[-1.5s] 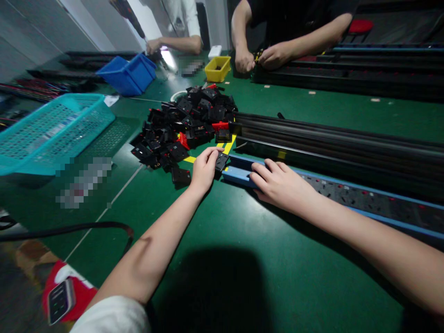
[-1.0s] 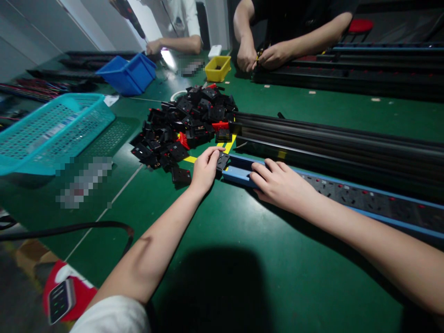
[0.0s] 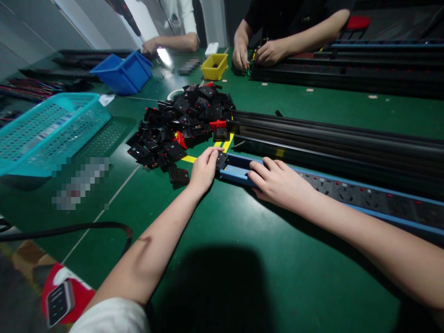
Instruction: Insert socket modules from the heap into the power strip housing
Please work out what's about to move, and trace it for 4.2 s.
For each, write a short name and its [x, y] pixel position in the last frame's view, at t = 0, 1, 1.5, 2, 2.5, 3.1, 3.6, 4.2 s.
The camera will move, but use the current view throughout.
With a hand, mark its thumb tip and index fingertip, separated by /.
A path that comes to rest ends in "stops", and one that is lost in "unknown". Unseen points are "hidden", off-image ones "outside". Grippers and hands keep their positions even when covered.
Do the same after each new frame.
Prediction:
black socket module: [221, 161] [221, 161] [221, 160] [222, 161] [224, 161] [226, 163] [231, 163] [231, 163]
left hand: [216, 151]/[224, 151] [216, 151]/[223, 153] [214, 149]/[220, 152] [216, 150]/[224, 150] [219, 153]/[225, 150] [223, 155]/[226, 148] [234, 163]/[232, 152] [234, 163]/[221, 167]
right hand: [256, 185]/[252, 177] [256, 184]/[253, 177] [256, 184]/[252, 177] [256, 185]/[252, 177] [255, 185]/[252, 174] [257, 185]/[255, 155] stops

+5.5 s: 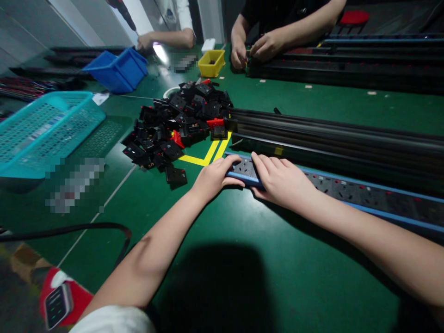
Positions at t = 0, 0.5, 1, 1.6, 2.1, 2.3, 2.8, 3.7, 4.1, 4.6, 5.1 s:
black socket module: [176, 177] [176, 177] [176, 177] [176, 177] [176, 177] [176, 177] [176, 177] [183, 166] [193, 157] stops
left hand: [245, 186]/[240, 161] [214, 152]/[221, 146] [212, 146]/[218, 147] [214, 147]/[220, 147] [222, 153]/[221, 149] [222, 156]/[227, 153] [219, 160]/[217, 159] [220, 160]/[223, 156] [202, 149]/[203, 148] [176, 150]/[173, 148] [189, 155]/[183, 145]
right hand: [255, 183]/[254, 153] [257, 184]/[235, 171] [259, 186]/[234, 171] [253, 187]/[244, 176] [252, 182]/[249, 172] stops

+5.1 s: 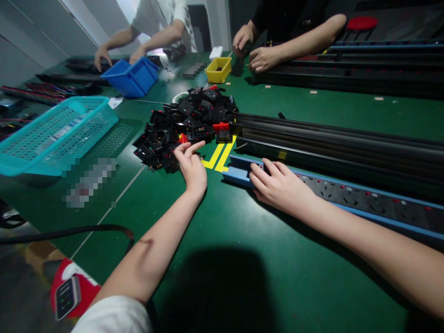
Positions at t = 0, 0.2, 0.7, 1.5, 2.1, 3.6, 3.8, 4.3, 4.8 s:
black socket module: [201, 158] [201, 157] [209, 157] [214, 156] [215, 157] [218, 156] [219, 158] [220, 159] [217, 163]
left hand: [195, 157]/[190, 147] [203, 159]/[194, 148] [207, 161]/[196, 148] [221, 158]/[209, 149] [215, 159]/[213, 143] [214, 156]/[213, 144] [215, 154]/[215, 145] [221, 155]/[221, 148] [210, 150]/[213, 154]

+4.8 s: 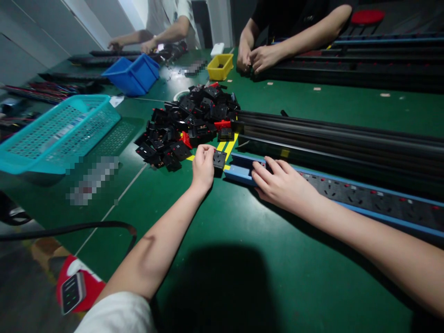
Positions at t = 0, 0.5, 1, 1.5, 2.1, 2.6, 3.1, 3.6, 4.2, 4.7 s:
black socket module: [219, 161] [221, 160] [222, 160] [225, 161] [230, 162] [231, 162] [235, 164] [249, 168] [250, 169] hidden
left hand: [211, 148]/[214, 152] [211, 146]/[220, 151] [212, 145]/[220, 150] [219, 147]/[216, 160] [226, 154]/[220, 163] [237, 162]/[222, 165] [236, 162]/[223, 165] [240, 165]/[240, 166] [247, 184]/[247, 160] [233, 163]/[236, 153]
right hand: [258, 185]/[256, 174] [258, 184]/[256, 174] [259, 185]/[255, 174] [259, 185]/[255, 174] [259, 185]/[252, 171] [259, 184]/[259, 156] [259, 184]/[259, 156] [259, 184]/[259, 156] [259, 184]/[259, 156] [260, 185]/[242, 168]

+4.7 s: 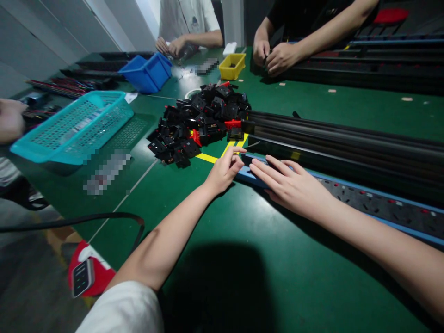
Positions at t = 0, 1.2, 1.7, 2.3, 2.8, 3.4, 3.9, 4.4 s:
left hand: [244, 163]/[246, 153] [171, 100]/[171, 100] [173, 110]/[178, 111] [188, 118]/[178, 114] [232, 152]/[233, 145] [232, 153]/[236, 146] [231, 152]/[235, 144] [230, 152]/[226, 140]
right hand: [269, 187]/[252, 168] [269, 185]/[262, 171] [269, 187]/[262, 172] [269, 186]/[263, 171] [268, 186]/[263, 177] [268, 185]/[271, 182] stops

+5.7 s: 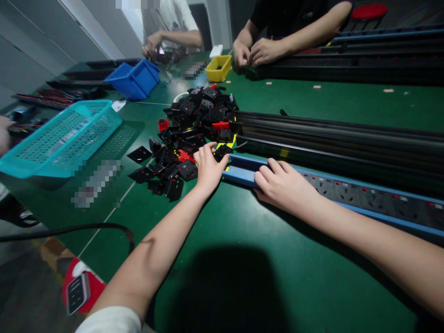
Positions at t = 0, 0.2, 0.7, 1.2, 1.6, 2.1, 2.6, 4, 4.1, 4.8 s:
black socket module: [222, 153] [221, 153] [221, 152] [222, 150] [220, 155] [219, 153] [218, 155] [222, 160] stops
left hand: [225, 157]/[217, 145] [225, 157]/[217, 147] [225, 152]/[219, 143] [219, 147]/[221, 141] [213, 149]/[223, 144] [218, 150]/[218, 141] [209, 143]/[214, 141] [214, 146]/[220, 153] [214, 146]/[221, 153] [216, 148]/[228, 151]
right hand: [259, 186]/[261, 181] [259, 185]/[261, 181] [258, 185]/[261, 181] [258, 185]/[261, 181] [258, 186]/[261, 181] [258, 185]/[262, 181] [258, 185]/[262, 182] [258, 185]/[261, 181] [258, 185]/[261, 181] [258, 184]/[255, 160]

